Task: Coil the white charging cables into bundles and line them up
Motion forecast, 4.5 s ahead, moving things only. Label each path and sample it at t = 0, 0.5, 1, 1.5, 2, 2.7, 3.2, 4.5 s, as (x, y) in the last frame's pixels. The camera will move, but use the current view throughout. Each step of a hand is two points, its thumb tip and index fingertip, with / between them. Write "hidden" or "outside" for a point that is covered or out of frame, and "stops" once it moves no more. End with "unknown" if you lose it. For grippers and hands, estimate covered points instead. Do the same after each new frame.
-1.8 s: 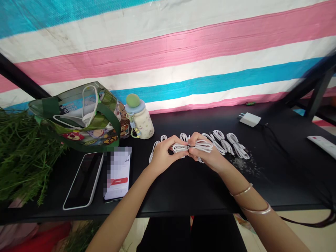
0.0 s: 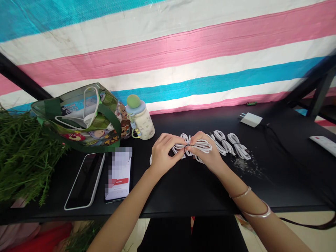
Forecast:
white coiled charging cable: (191, 146) (191, 147) (191, 148) (191, 146) (190, 143) (185, 140) (208, 139) hidden
left hand: (184, 145)/(186, 147) (184, 146)/(186, 147) (182, 148)/(185, 149) (183, 148)/(186, 143) (183, 145)/(185, 142) (180, 146)/(182, 139) (181, 147)/(185, 141) (181, 149)/(188, 153)
right hand: (184, 147)/(192, 147) (185, 147)/(191, 147) (182, 150)/(190, 149) (183, 148)/(191, 148) (184, 146)/(190, 141) (196, 132)/(191, 132) (213, 123)/(214, 128) (195, 137)/(192, 137)

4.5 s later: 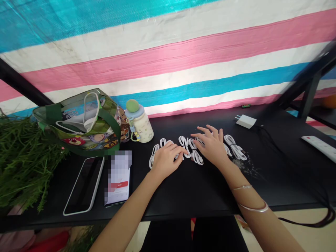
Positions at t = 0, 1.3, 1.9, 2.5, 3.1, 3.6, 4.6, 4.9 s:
white coiled charging cable: (195, 153) (178, 144) stops
black twist tie: (195, 151) (178, 146) stops
left hand: (180, 151)/(186, 155) (180, 148)/(175, 136) (181, 149)/(177, 138) stops
right hand: (193, 139)/(190, 139) (183, 143)/(185, 140) (181, 150)/(182, 149) (184, 146)/(183, 149) (180, 151)/(181, 152) (180, 151)/(180, 152) (185, 144)/(183, 149) (183, 146)/(181, 149)

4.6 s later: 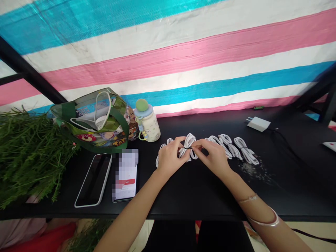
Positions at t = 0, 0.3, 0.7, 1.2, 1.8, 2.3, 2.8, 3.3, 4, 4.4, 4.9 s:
white coiled charging cable: (187, 146) (185, 144) (185, 144) (187, 144) (186, 142) (181, 140) (186, 142) stops
left hand: (186, 150)/(186, 140) (183, 150)/(184, 140) (183, 150)/(184, 140) (184, 148)/(187, 140) (183, 146)/(186, 139) (179, 143)/(181, 136) (183, 145)/(186, 139) stops

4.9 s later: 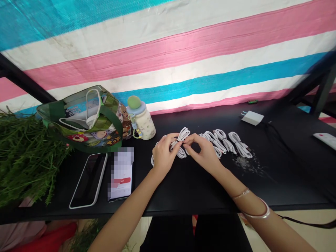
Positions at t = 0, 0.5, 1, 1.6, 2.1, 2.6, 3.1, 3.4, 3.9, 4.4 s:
right hand: (184, 144)/(184, 145) (185, 144)/(185, 148) (183, 143)/(182, 148) (183, 142)/(183, 149) (181, 141)/(185, 147) (181, 143)/(184, 149) (184, 143)/(184, 147) (185, 142)/(184, 149) (185, 142)/(187, 152) (187, 141)/(186, 149)

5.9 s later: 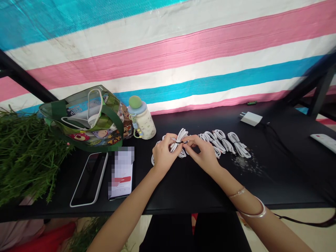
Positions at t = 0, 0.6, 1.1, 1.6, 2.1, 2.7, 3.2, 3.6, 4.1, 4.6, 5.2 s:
white coiled charging cable: (179, 140) (180, 141) (181, 140) (179, 138) (182, 141) (185, 144) (182, 141) (182, 141) (182, 141) (180, 139) (185, 142)
black twist tie: (181, 142) (180, 144) (182, 142) (182, 140) (188, 138) (196, 136) (200, 129) (208, 124) (196, 131) hidden hidden
left hand: (176, 145)/(177, 140) (178, 146)/(178, 141) (178, 144)/(179, 139) (177, 141)/(178, 139) (179, 144)/(179, 140) (182, 147)/(183, 144) (179, 144)/(180, 141) (178, 143)/(179, 141) (179, 143)/(179, 141) (176, 141)/(178, 138) (181, 145)/(183, 146)
right hand: (184, 143)/(180, 143) (186, 142)/(183, 147) (189, 140)/(187, 147) (188, 140)/(186, 147) (194, 136)/(193, 140) (202, 131)/(203, 134) (212, 126)/(211, 128) (214, 125)/(213, 127) (203, 132)/(201, 134) (191, 135)/(187, 136) (189, 139)/(189, 140)

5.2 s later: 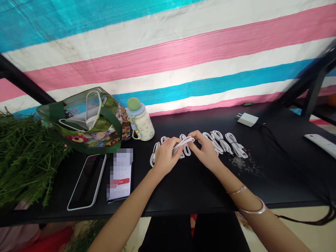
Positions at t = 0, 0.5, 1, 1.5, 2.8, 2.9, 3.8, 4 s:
white coiled charging cable: (183, 143) (186, 146) (192, 147) (194, 147) (198, 146) (198, 146) (189, 153) (183, 147)
left hand: (179, 146)/(182, 147) (185, 148)/(184, 152) (190, 154)/(186, 160) (192, 157)/(190, 163) (190, 156)/(192, 159) (191, 156)/(192, 159) (188, 152)/(190, 140) (183, 147)/(187, 140)
right hand: (187, 140)/(187, 141) (189, 141)/(189, 144) (192, 136)/(193, 142) (195, 132)/(196, 140) (203, 127)/(198, 130) (202, 128)/(197, 131) (186, 134)/(180, 136) (179, 130)/(174, 132)

